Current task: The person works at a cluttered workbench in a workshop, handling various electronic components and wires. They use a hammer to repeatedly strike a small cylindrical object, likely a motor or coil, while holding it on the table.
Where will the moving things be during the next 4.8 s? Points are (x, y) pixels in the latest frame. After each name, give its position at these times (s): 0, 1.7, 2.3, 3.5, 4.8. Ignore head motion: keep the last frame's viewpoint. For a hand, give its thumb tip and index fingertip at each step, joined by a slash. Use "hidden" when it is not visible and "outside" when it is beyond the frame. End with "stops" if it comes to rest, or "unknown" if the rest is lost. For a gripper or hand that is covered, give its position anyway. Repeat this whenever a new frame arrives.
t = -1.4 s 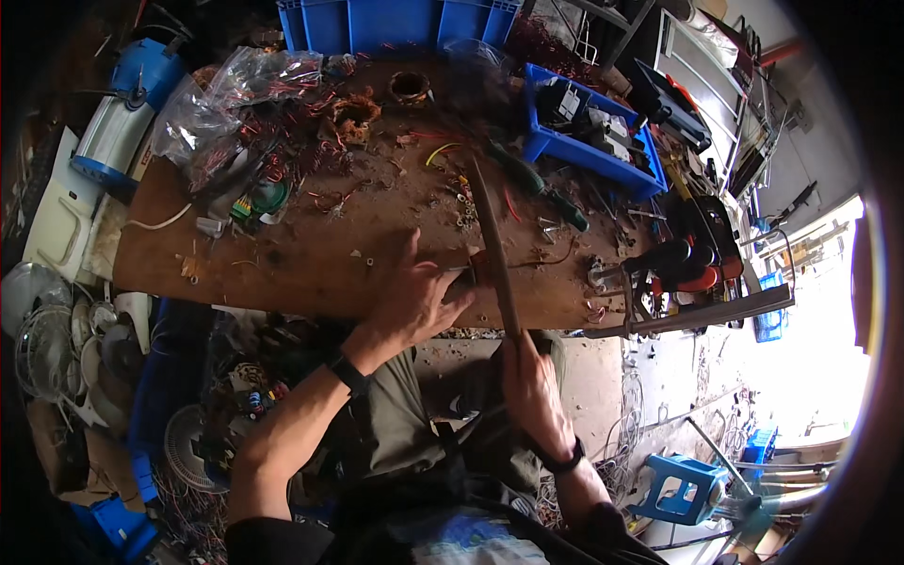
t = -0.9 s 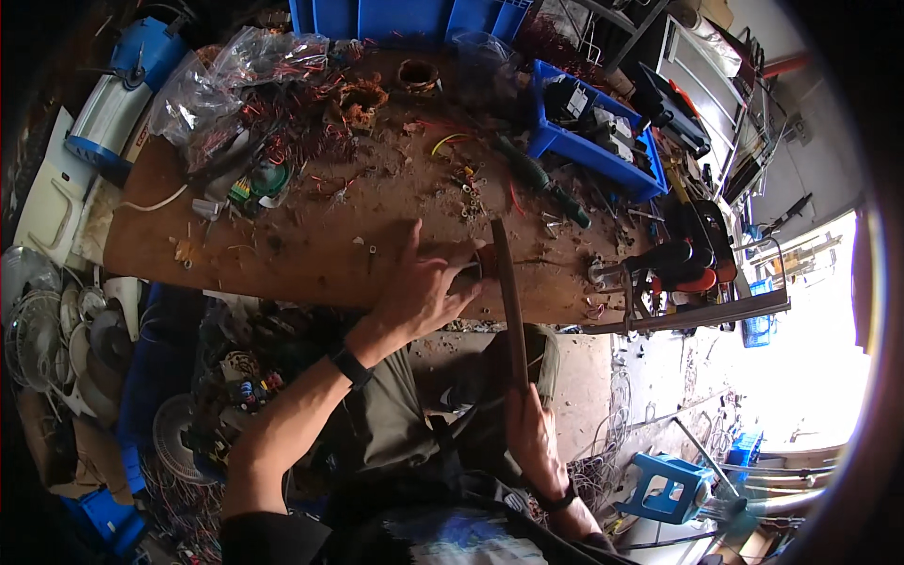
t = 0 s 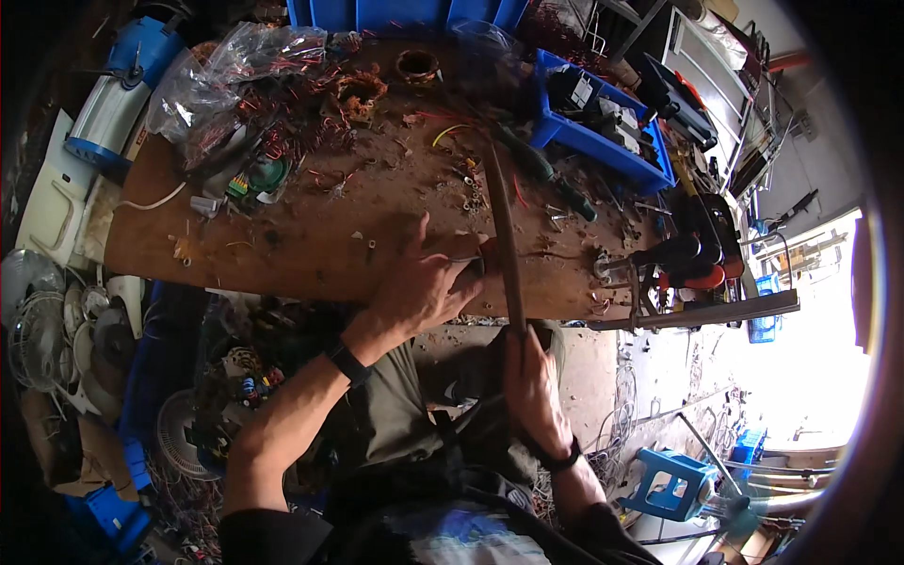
long flat metal file: (506, 243) (512, 278) (501, 211) (503, 264) (509, 264)
right hand: (513, 343)/(516, 335) (511, 363)/(522, 345) (509, 313)/(516, 309) (522, 363)/(523, 350) (528, 358)/(520, 351)

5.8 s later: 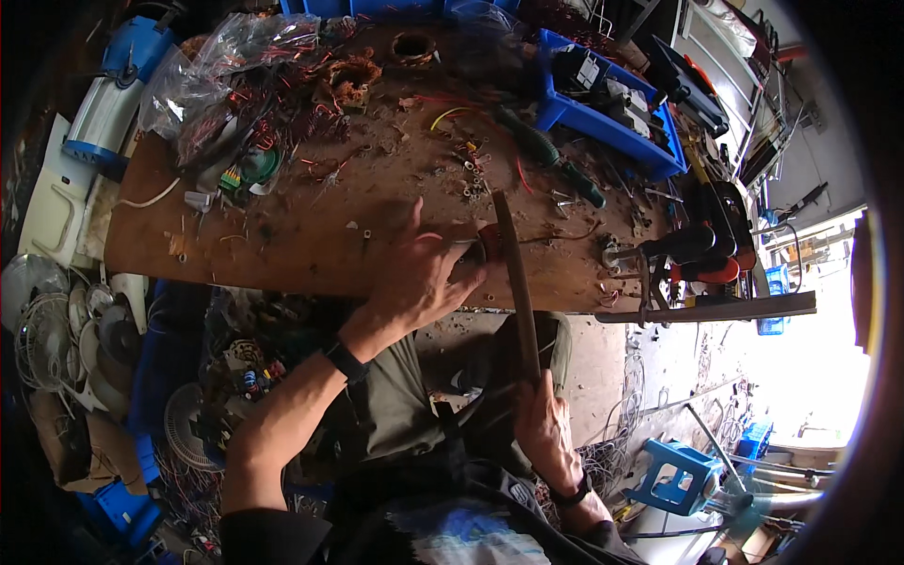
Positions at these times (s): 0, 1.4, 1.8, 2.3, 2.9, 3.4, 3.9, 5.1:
long flat metal file: (520, 294) (524, 289) (519, 268) (502, 199) (500, 206) (505, 207) (519, 286) (526, 308)
right hand: (523, 385)/(535, 380) (522, 393)/(531, 386) (517, 368)/(530, 351) (512, 309)/(523, 305) (513, 316)/(525, 304) (510, 321)/(522, 307) (518, 377)/(528, 370) (522, 388)/(529, 379)

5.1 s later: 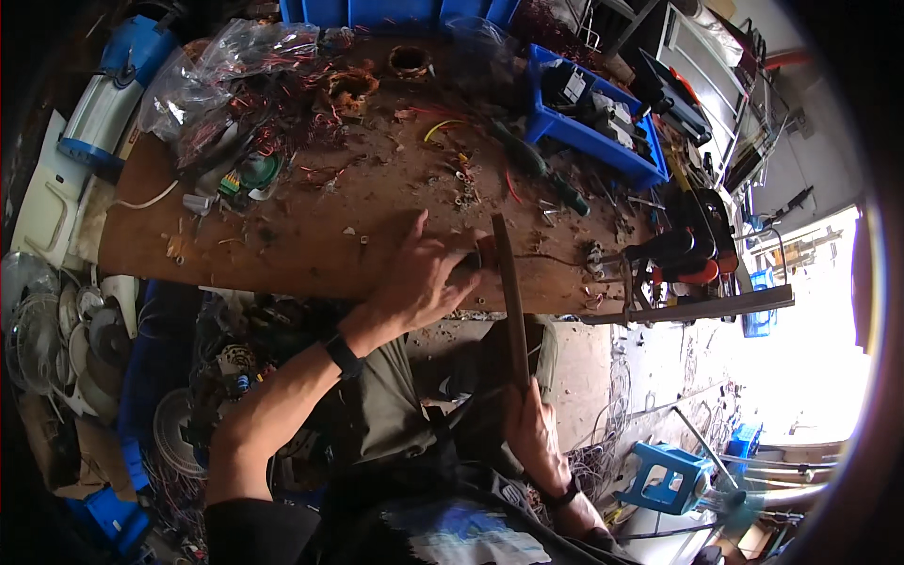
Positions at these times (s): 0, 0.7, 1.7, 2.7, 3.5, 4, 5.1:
long flat metal file: (514, 311) (509, 290) (491, 196) (538, 307) (511, 285) (501, 279) (513, 319)
right hand: (512, 387)/(519, 379) (508, 377)/(519, 369) (502, 287)/(505, 280) (527, 386)/(524, 389) (524, 377)/(525, 377) (513, 378)/(515, 369) (512, 399)/(525, 382)

